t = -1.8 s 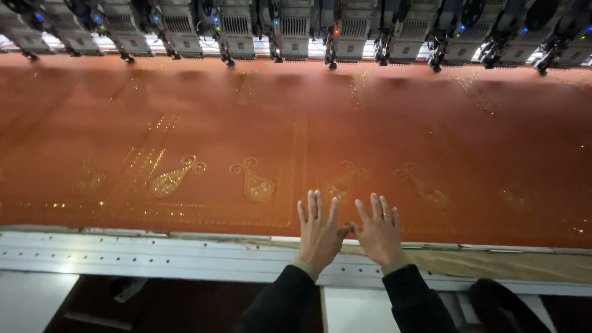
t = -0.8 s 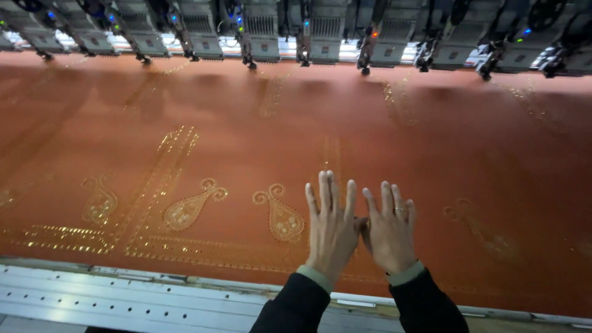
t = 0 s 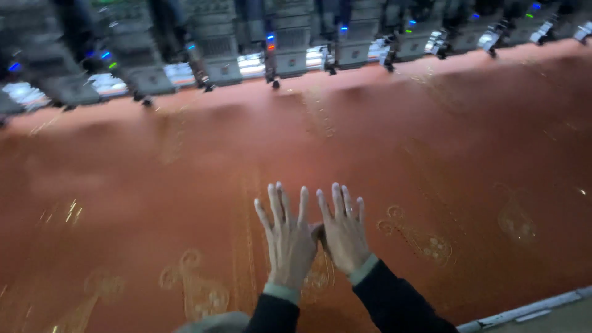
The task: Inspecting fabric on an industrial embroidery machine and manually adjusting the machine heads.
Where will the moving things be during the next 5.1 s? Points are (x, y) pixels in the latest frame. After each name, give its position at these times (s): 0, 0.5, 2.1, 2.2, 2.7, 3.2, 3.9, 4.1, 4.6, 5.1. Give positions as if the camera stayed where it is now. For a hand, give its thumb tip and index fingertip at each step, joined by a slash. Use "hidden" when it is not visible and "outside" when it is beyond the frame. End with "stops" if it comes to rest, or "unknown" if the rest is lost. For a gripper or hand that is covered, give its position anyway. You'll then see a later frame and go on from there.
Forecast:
thin embroidery thread: hidden hidden hidden hidden hidden hidden hidden (275, 77) (277, 64) (278, 70)
left hand: (324, 225)/(303, 192) (318, 187)/(301, 153) (293, 118)/(282, 109) (291, 119)/(281, 108) (283, 102)/(280, 93) (275, 69)/(272, 67) (281, 88)/(281, 88) (280, 88)/(282, 88) (278, 63)/(277, 62) (281, 69)/(281, 69)
right hand: (318, 233)/(320, 195) (317, 198)/(320, 163) (299, 131)/(301, 119) (296, 128)/(298, 116) (285, 103)/(287, 98) (288, 101)/(289, 101) (280, 74)/(279, 71) (277, 66)/(274, 64) (282, 63)/(280, 67) (282, 67)/(279, 62)

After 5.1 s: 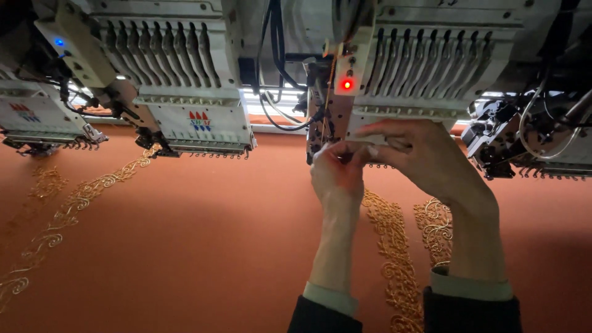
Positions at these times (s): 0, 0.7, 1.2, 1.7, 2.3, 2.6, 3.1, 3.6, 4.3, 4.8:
thin embroidery thread: (361, 148) (366, 117) (369, 113) (370, 116) (366, 116) (367, 116) (364, 118) (365, 116) (370, 137) (358, 160)
left hand: (370, 143)/(368, 145) (350, 121)/(361, 138) (357, 122)/(361, 128) (361, 127)/(360, 136) (360, 119)/(357, 133) (360, 120)/(357, 133) (360, 123)/(358, 132) (361, 124)/(357, 131) (378, 159)/(369, 165) (355, 165)/(352, 169)
right hand: (375, 146)/(369, 127) (377, 116)/(379, 114) (386, 96)/(386, 104) (385, 96)/(389, 105) (374, 105)/(381, 112) (376, 102)/(383, 110) (373, 106)/(380, 113) (371, 107)/(379, 113) (364, 113)/(370, 117) (365, 153)/(366, 156)

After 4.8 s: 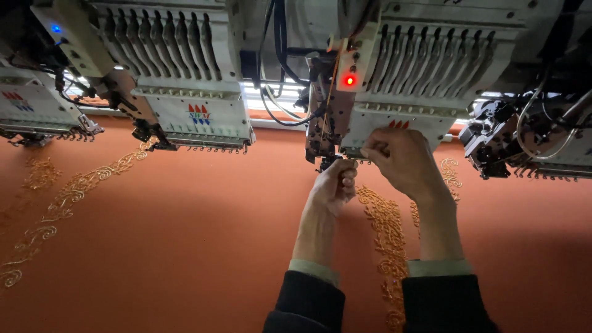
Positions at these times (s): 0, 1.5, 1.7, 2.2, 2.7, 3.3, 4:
thin embroidery thread: (357, 157) (344, 170) (346, 186) (344, 166) stops
left hand: (354, 162)/(350, 166) (348, 187)/(345, 191) (348, 211)/(344, 210) (336, 182)/(344, 174) (338, 186)/(345, 164) (339, 187)/(344, 168) (344, 192)/(344, 168)
right hand: (365, 150)/(365, 153) (354, 161)/(364, 161) (352, 178)/(348, 169) (394, 171)/(394, 186) (358, 173)/(356, 162) (361, 175)/(354, 162) (354, 172)/(349, 159)

